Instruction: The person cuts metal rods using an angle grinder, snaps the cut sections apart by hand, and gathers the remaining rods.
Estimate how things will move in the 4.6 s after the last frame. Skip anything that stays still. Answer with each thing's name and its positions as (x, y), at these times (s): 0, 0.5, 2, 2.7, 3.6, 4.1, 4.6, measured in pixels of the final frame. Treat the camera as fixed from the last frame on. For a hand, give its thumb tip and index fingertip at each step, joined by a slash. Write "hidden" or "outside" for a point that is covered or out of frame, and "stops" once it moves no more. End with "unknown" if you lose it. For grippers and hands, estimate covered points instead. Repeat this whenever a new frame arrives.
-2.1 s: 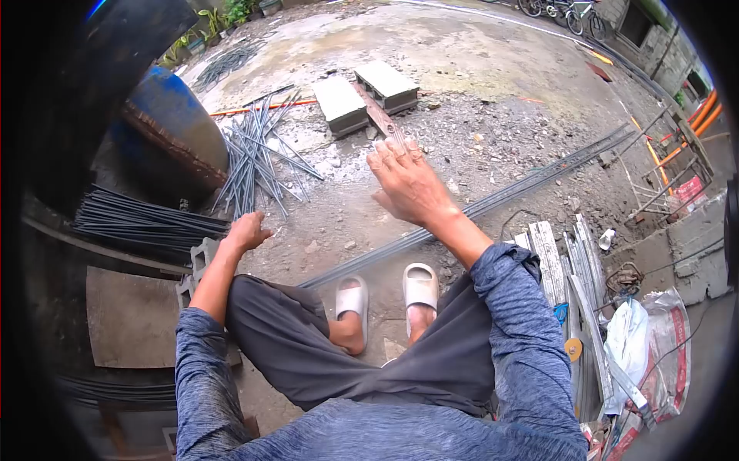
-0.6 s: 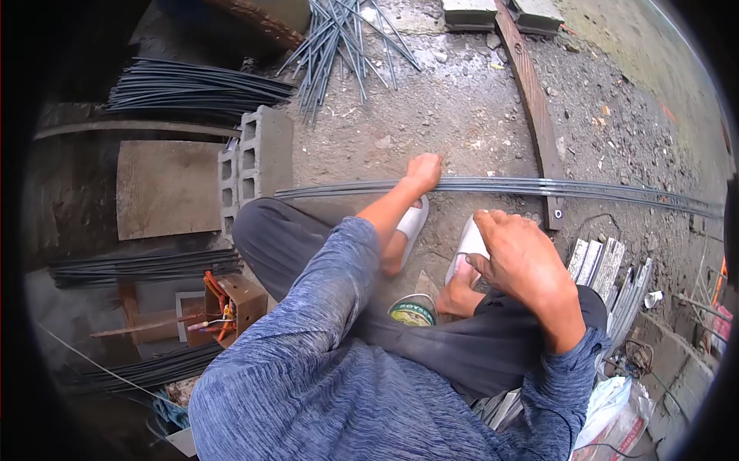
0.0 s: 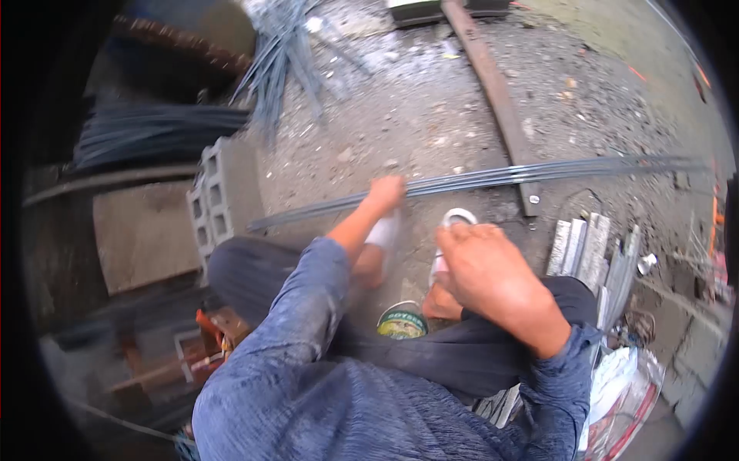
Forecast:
left hand: (404, 191)/(397, 188) (400, 210)/(389, 199) (406, 231)/(398, 220) (407, 232)/(399, 224) (408, 237)/(400, 221) (406, 251)/(400, 232) (412, 176)/(405, 164)
right hand: (455, 285)/(447, 237) (450, 270)/(455, 233) (403, 405)/(409, 391) (416, 410)/(418, 402) (406, 381)/(410, 370) (425, 377)/(436, 369) (354, 277)/(355, 235)

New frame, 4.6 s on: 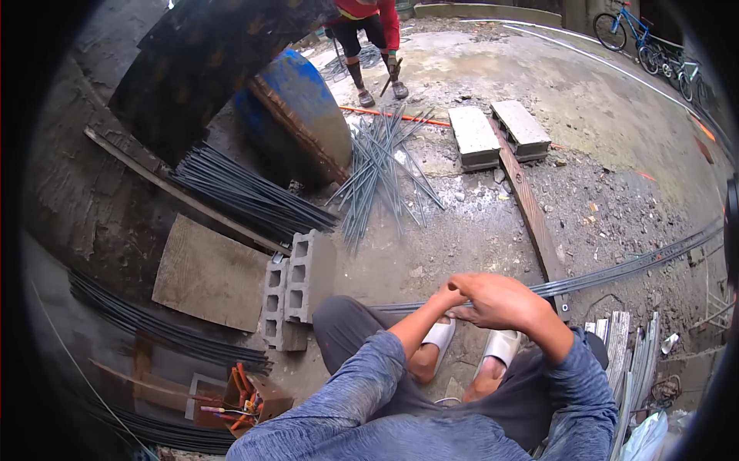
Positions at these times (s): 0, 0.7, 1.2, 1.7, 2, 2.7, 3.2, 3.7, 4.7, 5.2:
short steel rod section: hidden hidden hidden hidden hidden (483, 285) (480, 284) (421, 286) (436, 281) (499, 245)
left hand: (473, 288)/(468, 280) (454, 303)/(447, 302) (456, 298)/(448, 300) (455, 302)/(447, 306) (454, 299)/(443, 302) (453, 288)/(442, 294) (464, 285)/(444, 292) (459, 289)/(456, 287) (440, 284)/(426, 283) (521, 259)/(508, 247)
right hand: (457, 313)/(459, 290) (460, 301)/(458, 278) (461, 302)/(460, 291) (456, 299)/(454, 290) (451, 308)/(452, 301) (436, 315)/(431, 297) (434, 308)/(423, 286) (480, 275)/(485, 261) (463, 302)/(484, 277) (515, 259)/(523, 265)

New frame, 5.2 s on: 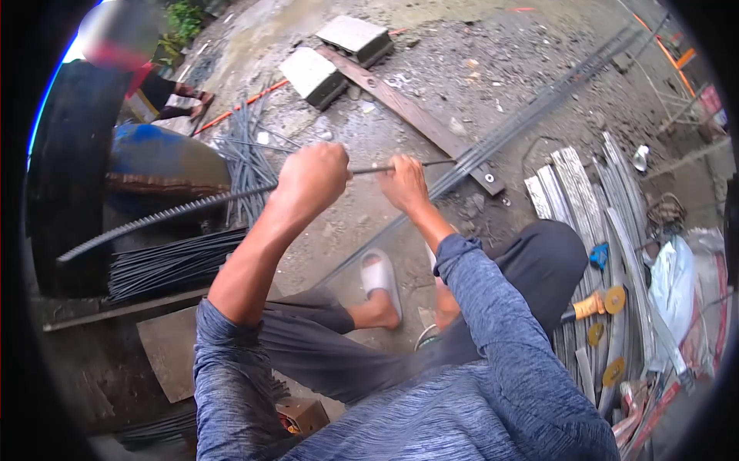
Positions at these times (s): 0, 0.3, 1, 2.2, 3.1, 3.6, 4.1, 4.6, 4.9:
short steel rod section: (335, 174) (332, 203) (323, 166) (212, 160) hidden hidden hidden hidden hidden
short steel rod section: hidden hidden hidden hidden hidden (363, 245) (362, 237) (360, 237) (347, 207)
left hand: (351, 177)/(329, 175) (337, 207)/(320, 212) (342, 166)/(327, 167) (241, 177)/(230, 180) (352, 252)/(351, 258) (346, 260)/(343, 268) (345, 247)/(338, 259) (345, 246)/(335, 261) (348, 204)/(330, 217)
right hand: (375, 171)/(391, 170) (373, 189)/(384, 187) (409, 165)/(422, 149) (377, 179)/(376, 149) (337, 278)/(333, 270) (320, 278)/(310, 264) (333, 223)/(337, 213) (382, 195)/(398, 198) (387, 168)/(399, 186)

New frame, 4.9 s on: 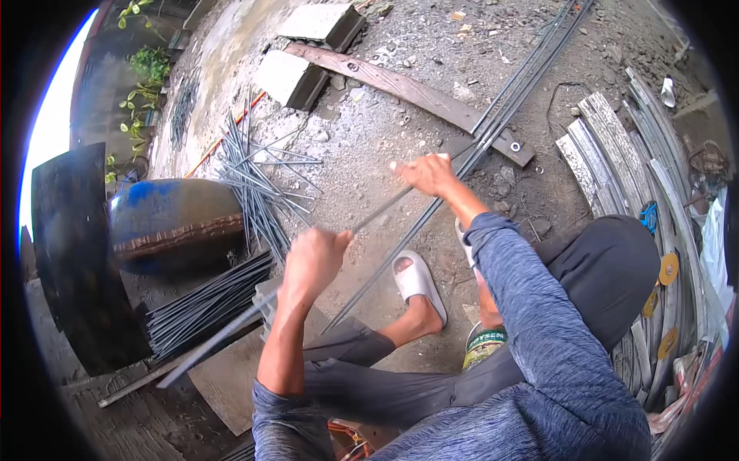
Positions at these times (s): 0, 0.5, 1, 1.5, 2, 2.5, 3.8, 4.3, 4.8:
short steel rod section: (356, 228) (351, 238) (341, 219) (231, 252) hidden hidden hidden hidden hidden
left hand: (352, 232)/(336, 250) (352, 240)/(337, 253) (361, 222)/(340, 232) (239, 290)/(252, 305) (214, 260)/(210, 267) (381, 315)/(381, 317) (371, 275)/(365, 282) (367, 282)/(366, 296) (351, 280)/(349, 297)
right hand: (392, 166)/(413, 181) (399, 157)/(415, 184) (397, 161)/(413, 182) (329, 194)/(341, 196) (379, 265)/(388, 256) (409, 294)/(415, 284) (426, 221)/(431, 214) (412, 216)/(421, 200) (398, 203)/(415, 197)

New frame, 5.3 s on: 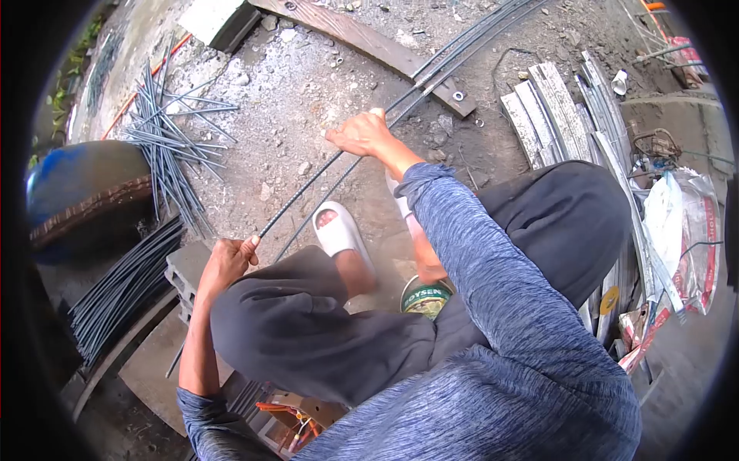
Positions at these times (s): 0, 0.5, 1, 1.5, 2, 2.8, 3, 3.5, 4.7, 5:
short steel rod section: (289, 204) (264, 183) (302, 34) (298, 201) (296, 217) hidden hidden hidden hidden hidden
short steel rod section: (318, 207) (318, 207) (318, 207) (318, 207) (318, 207) (318, 207) (318, 207) (323, 200) (321, 198) (285, 182)
left hand: (257, 236)/(251, 266) (238, 210)/(216, 243) (317, 3)/outside (271, 238)/(264, 250) (278, 280)/(286, 291) (277, 255)/(279, 255) (319, 275)/(315, 273) (301, 235)/(292, 231) (279, 248)/(276, 270) (241, 225)/(224, 245)
right hand: (329, 137)/(346, 141) (330, 106)/(355, 130) (389, 30)/(390, 73) (326, 128)/(351, 141) (304, 168)/(313, 162) (346, 217)/(356, 207) (349, 222)/(360, 212) (355, 177)/(363, 171) (351, 116)/(369, 121) (347, 100)/(366, 104)

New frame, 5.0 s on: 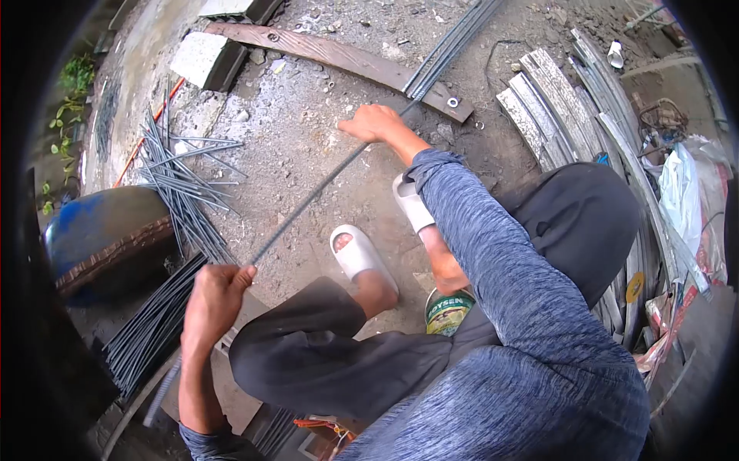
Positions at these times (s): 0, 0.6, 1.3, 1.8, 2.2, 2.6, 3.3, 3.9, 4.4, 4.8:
bundle of long steel rods: (453, 46) (453, 46) (453, 46) (453, 46) (453, 46) (453, 46) (453, 46) (462, 19) (441, 43) (392, 100)
short steel rod section: (289, 221) (288, 189) (342, 199) (165, 206) hidden hidden hidden hidden hidden hidden
left hand: (253, 267)/(241, 285) (222, 230)/(203, 250) (311, 309)/(319, 315) (167, 268)/(169, 268) (380, 341)/(381, 346) (381, 357)/(384, 361) (357, 330)/(361, 335) (325, 292)/(329, 296) (300, 161)/(301, 159) (377, 154)/(380, 168)
right hand: (340, 127)/(361, 127) (348, 96)/(364, 110) (290, 147)/(296, 137) (251, 230)/(255, 211) (376, 260)/(378, 248) (326, 399)/(298, 375) (455, 54)/(462, 66) (444, 42)/(434, 51) (421, 78)/(414, 84) (329, 204)/(324, 205)

